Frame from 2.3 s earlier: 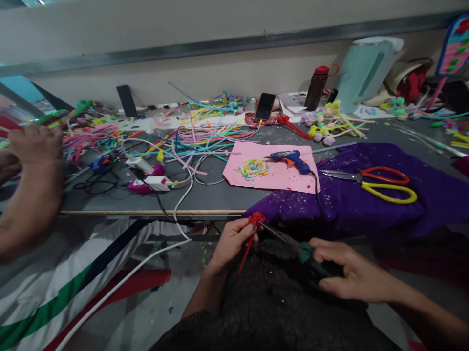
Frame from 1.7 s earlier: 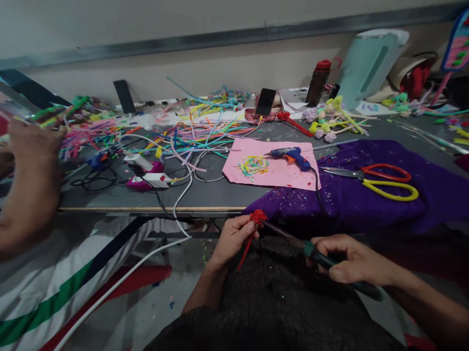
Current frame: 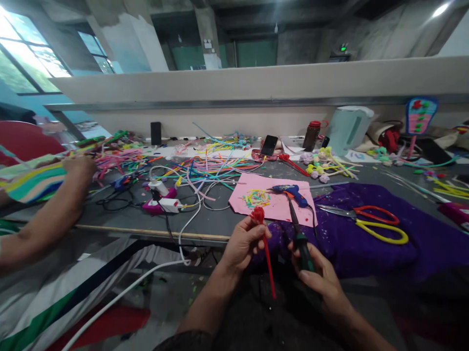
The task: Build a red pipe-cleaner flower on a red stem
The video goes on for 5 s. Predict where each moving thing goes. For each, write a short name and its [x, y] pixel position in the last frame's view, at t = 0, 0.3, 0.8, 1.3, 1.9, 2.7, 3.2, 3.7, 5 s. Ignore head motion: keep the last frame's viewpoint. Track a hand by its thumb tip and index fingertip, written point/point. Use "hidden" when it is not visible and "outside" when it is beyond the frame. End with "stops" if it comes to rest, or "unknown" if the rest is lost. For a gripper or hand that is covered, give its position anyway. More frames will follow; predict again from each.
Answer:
red pipe-cleaner flower with stem: [258, 215] [258, 217] [255, 222] [259, 235] [260, 238] [260, 239] [261, 240] [261, 241] [250, 237]
green-handled long-nose pliers: [300, 241] [312, 256] [306, 271] [306, 281] [305, 282] [304, 280] [304, 278] [306, 282] [313, 285]
left hand: [266, 226]/[264, 226] [261, 225]/[260, 228] [257, 231]/[257, 233] [259, 244]/[261, 244] [258, 246]/[262, 248] [258, 248]/[262, 249] [258, 248]/[261, 249] [257, 247]/[262, 249] [251, 244]/[253, 246]
right hand: [303, 274]/[295, 253] [318, 297]/[310, 277] [319, 321]/[312, 298] [324, 330]/[310, 303] [325, 328]/[313, 307] [323, 323]/[311, 301] [323, 321]/[312, 302] [327, 326]/[323, 314] [340, 335]/[327, 310]

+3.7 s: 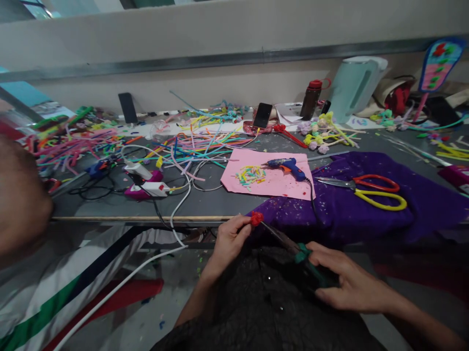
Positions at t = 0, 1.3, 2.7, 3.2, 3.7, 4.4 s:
red pipe-cleaner flower with stem: [256, 219] [243, 217] [251, 222] [252, 221] [252, 223] [253, 226]
left hand: [251, 226]/[257, 227] [245, 223]/[247, 225] [250, 229]/[253, 237] [250, 228]/[254, 232] [250, 229]/[254, 232] [250, 231]/[253, 237]
right hand: [322, 292]/[318, 283] [334, 300]/[322, 278] [321, 293]/[314, 277] [322, 291]/[315, 277] [321, 291]/[316, 277] [326, 293]/[322, 281]

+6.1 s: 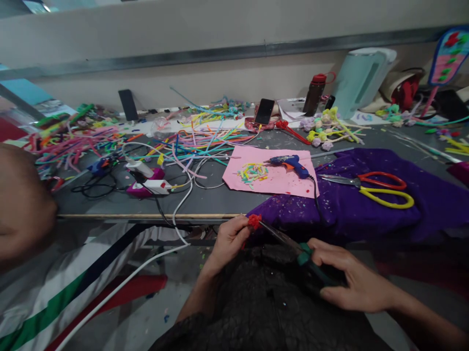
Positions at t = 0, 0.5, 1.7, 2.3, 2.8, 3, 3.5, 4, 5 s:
green-handled long-nose pliers: [304, 254] [303, 254] [308, 261] [310, 258] [310, 257] [316, 258] [310, 258] [307, 256] [306, 255]
left hand: [251, 229]/[258, 227] [252, 230]/[256, 237] [254, 234]/[263, 232] [254, 233]/[262, 230] [249, 224]/[254, 229] stops
right hand: [326, 292]/[322, 282] [326, 293]/[319, 280] [341, 300]/[323, 289] [344, 279]/[324, 280] [344, 307]/[328, 286] [341, 305]/[333, 286] [331, 300]/[326, 286] [327, 295]/[323, 283] [327, 293]/[324, 283]

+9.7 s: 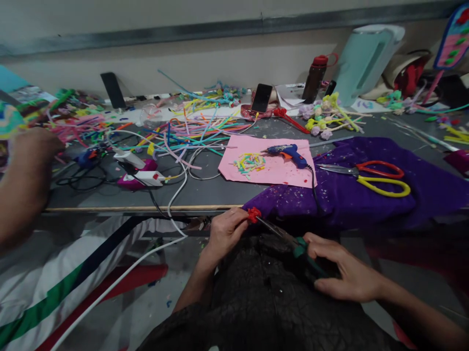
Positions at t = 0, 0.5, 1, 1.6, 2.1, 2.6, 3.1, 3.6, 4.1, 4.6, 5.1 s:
right hand: [319, 284]/[321, 274] [319, 281]/[318, 273] [317, 277]/[314, 268] [315, 277]/[312, 270] [324, 279]/[323, 274] [327, 297]/[330, 277] [320, 294]/[324, 277] [316, 283]/[322, 275] [315, 283]/[317, 273] [316, 281]/[319, 272] [319, 279]/[320, 273]

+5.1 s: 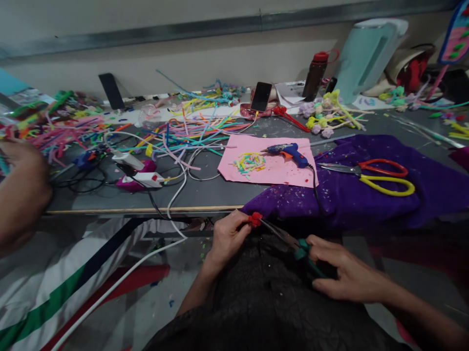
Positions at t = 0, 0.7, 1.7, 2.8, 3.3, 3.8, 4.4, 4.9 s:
red pipe-cleaner flower with stem: [255, 219] [260, 219] [249, 212] [256, 220] [255, 219] [240, 201] [245, 201] [251, 206]
green-handled long-nose pliers: [301, 249] [311, 247] [310, 239] [306, 239] [309, 240] [308, 238] [300, 231] [298, 232]
left hand: [250, 224]/[253, 225] [254, 224]/[257, 224] [252, 220]/[251, 225] [255, 225]/[255, 234] [254, 224]/[255, 234] [240, 207]/[247, 211] [246, 209]/[251, 213] [251, 213]/[255, 217]
right hand: [322, 281]/[322, 275] [338, 276]/[333, 272] [328, 273]/[334, 265] [325, 270]/[332, 262] [328, 274]/[336, 265] [324, 270]/[327, 264] [311, 262]/[319, 257] [311, 262]/[319, 258]

